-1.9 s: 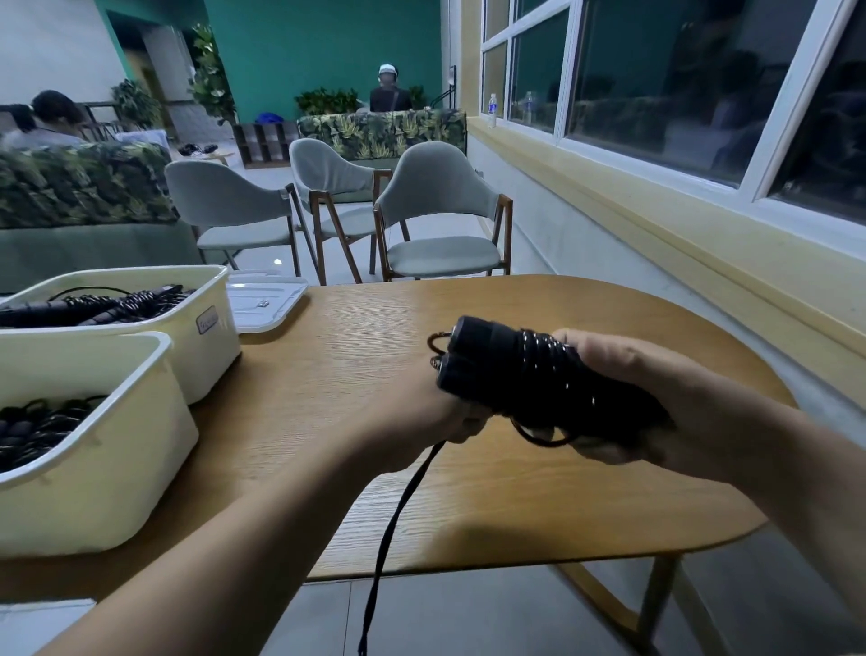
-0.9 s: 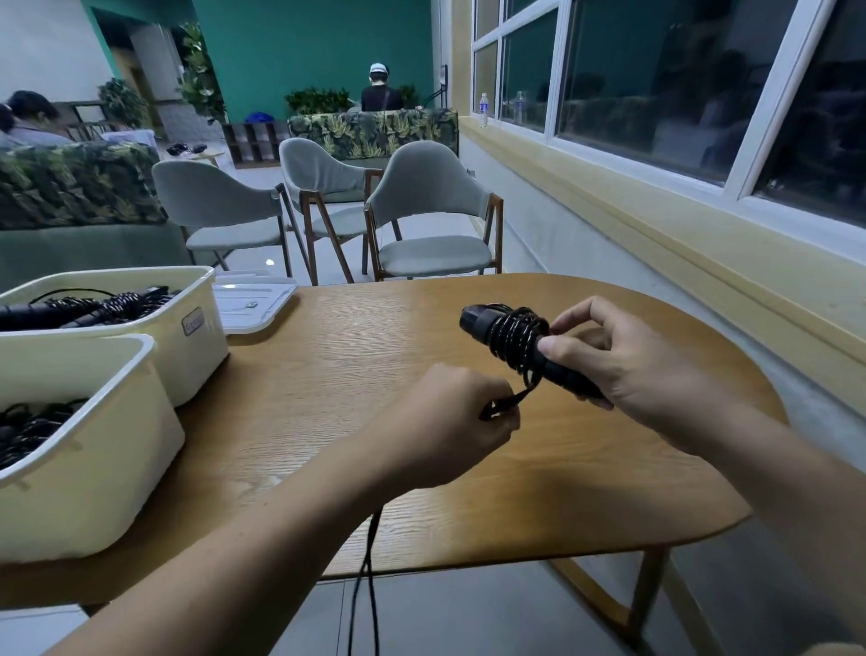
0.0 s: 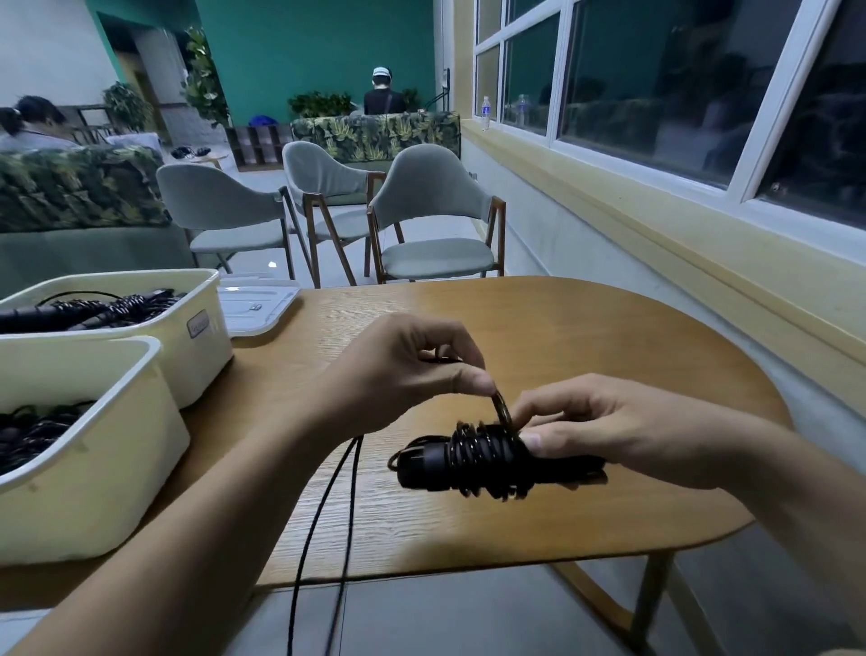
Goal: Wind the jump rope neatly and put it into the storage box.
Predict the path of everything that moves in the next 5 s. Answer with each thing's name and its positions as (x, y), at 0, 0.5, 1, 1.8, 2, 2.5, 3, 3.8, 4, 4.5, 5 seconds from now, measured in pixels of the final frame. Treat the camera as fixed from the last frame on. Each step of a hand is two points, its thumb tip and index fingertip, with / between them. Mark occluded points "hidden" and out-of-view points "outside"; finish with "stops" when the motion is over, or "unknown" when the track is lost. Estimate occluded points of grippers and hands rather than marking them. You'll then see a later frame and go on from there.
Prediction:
black jump rope: (494, 460) (518, 377) (523, 334) (468, 463) (483, 419) (508, 334) (505, 338) (340, 341) (229, 349) (11, 369) (77, 420)
left hand: (493, 385)/(476, 382) (471, 378)/(462, 401) (521, 412)/(516, 421) (485, 382)/(468, 369) (468, 378)/(459, 388) (492, 359)/(499, 406) (480, 378)/(492, 381) (356, 295)/(368, 319) (256, 288)/(266, 334) (44, 321)/(55, 356) (97, 389)/(54, 433)
right hand: (518, 434)/(504, 452) (559, 371)/(523, 372) (552, 334)/(569, 317) (508, 435)/(500, 444) (522, 414)/(503, 407) (551, 346)/(542, 327) (527, 360)/(530, 310) (329, 395)/(357, 332) (226, 403)/(241, 332) (104, 353)/(115, 334) (96, 382)/(141, 354)

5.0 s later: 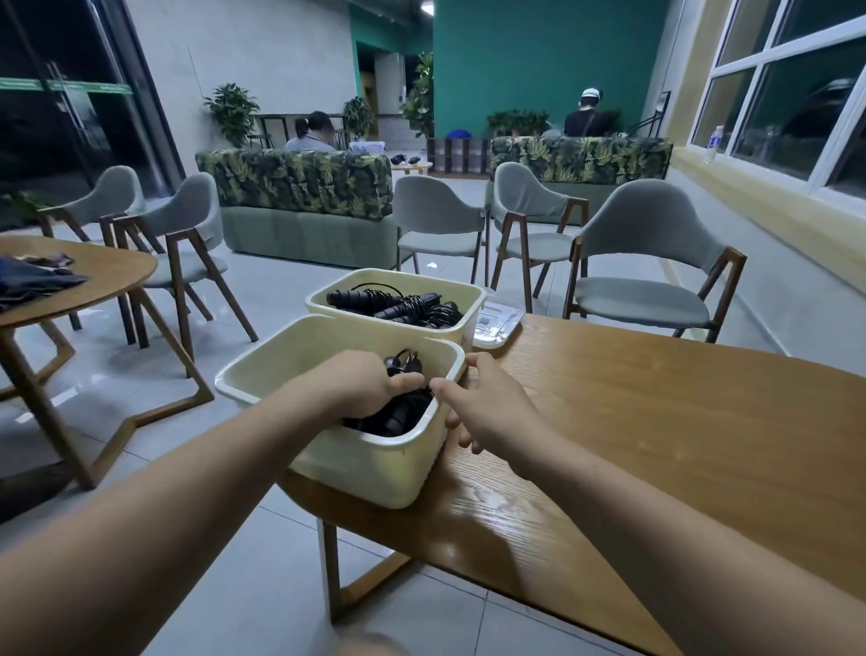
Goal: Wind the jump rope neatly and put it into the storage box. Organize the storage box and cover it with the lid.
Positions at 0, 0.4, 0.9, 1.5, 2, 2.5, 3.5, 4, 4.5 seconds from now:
black jump rope: (402, 398) (393, 399) outside stops
cream storage box: (349, 413) (347, 412) (383, 431) (623, 471) (726, 438) (723, 388) (824, 426) outside outside
cream storage box with label: (399, 311) (399, 311) (399, 311) (399, 311) (399, 311) (384, 330) (527, 382) (617, 385) (621, 385)
left hand: (421, 378)/(385, 403) (403, 367)/(366, 387) (409, 396)/(403, 421) (676, 427)/(661, 437) (598, 371)/(596, 369) (477, 333)/(463, 312) (581, 408)/(569, 414) (601, 400)/(598, 403) (570, 351)/(574, 354)
right hand: (437, 377)/(456, 359) (437, 378)/(446, 360) (482, 400)/(495, 349) (783, 491)/(790, 518) (743, 474)/(789, 496) (712, 399)/(748, 420) (839, 450)/outside outside (818, 443)/(834, 416)

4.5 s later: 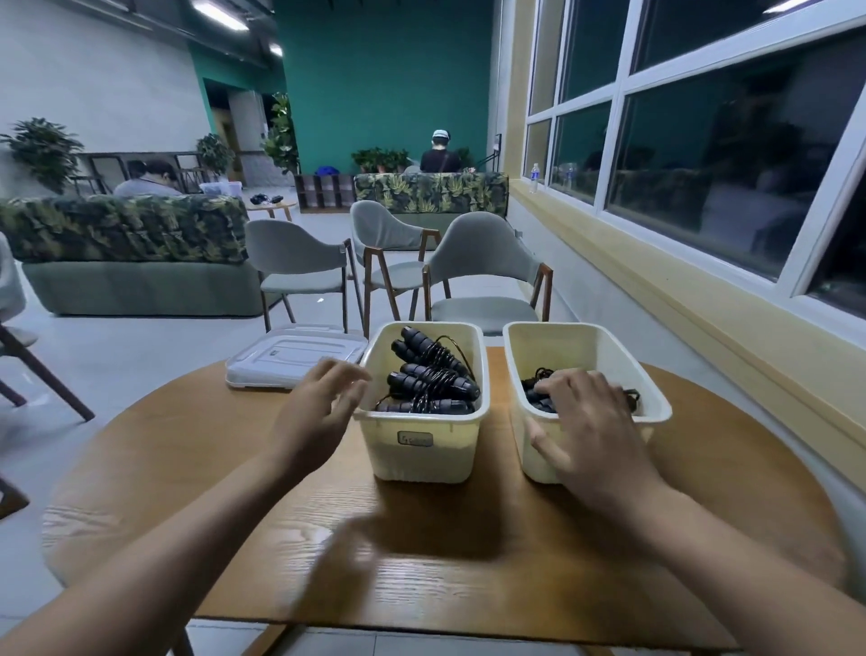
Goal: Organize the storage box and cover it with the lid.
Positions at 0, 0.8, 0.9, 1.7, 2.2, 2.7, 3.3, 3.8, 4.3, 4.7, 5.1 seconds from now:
translucent white lid: (298, 354) (296, 353) (295, 352) (295, 303) (438, 286) (556, 321) (577, 356) (574, 366) (572, 365) (580, 366) (580, 366)
left hand: (361, 383)/(368, 384) (305, 389)/(311, 379) (303, 385)/(308, 385) (296, 333)/(315, 332) (439, 300)/(431, 251) (501, 332)/(496, 333) (525, 352)/(519, 366) (522, 357)/(513, 370) (491, 342)/(490, 357) (343, 343)/(343, 348) (274, 398)/(284, 379)
right hand: (534, 422)/(545, 399) (393, 393)/(410, 403) (394, 393)/(409, 402) (378, 379)/(388, 325) (489, 316)/(497, 332) (628, 342)/(624, 347) (661, 378)/(671, 407) (657, 388)/(666, 410) (609, 369)/(602, 346) (433, 372)/(430, 360) (404, 383)/(404, 383)

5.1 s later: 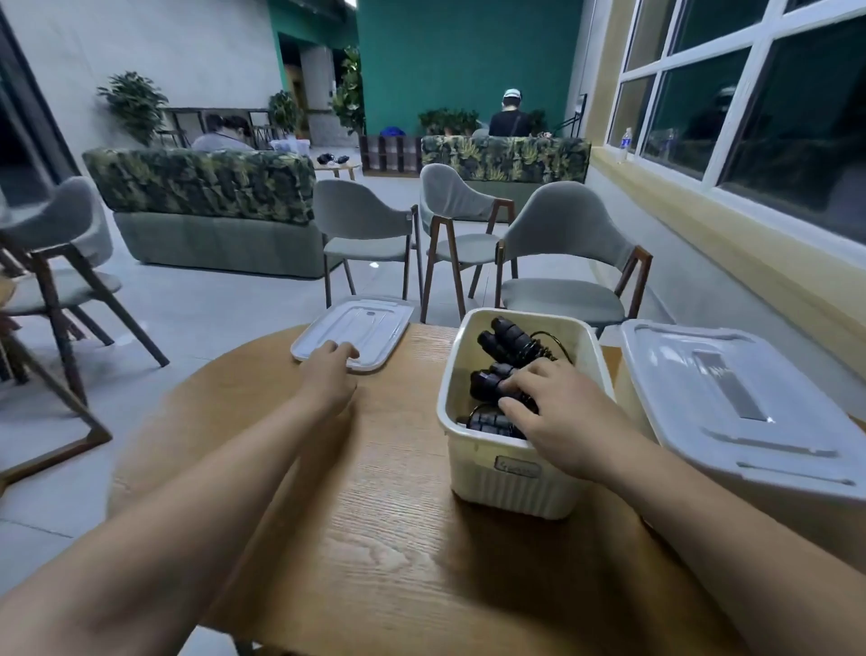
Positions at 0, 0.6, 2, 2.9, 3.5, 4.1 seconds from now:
translucent white lid: (355, 331) (353, 346) (558, 288) (541, 372) (533, 371) (529, 369)
left hand: (342, 382)/(353, 360) (350, 385)/(361, 388) (508, 296)/(475, 264) (456, 380)/(460, 367) (453, 374)/(447, 389) (510, 361)/(482, 332)
right hand: (505, 393)/(500, 390) (504, 394)/(503, 390) (606, 345)/(593, 352) (617, 419)/(619, 441) (613, 405)/(618, 426) (558, 376)/(578, 369)

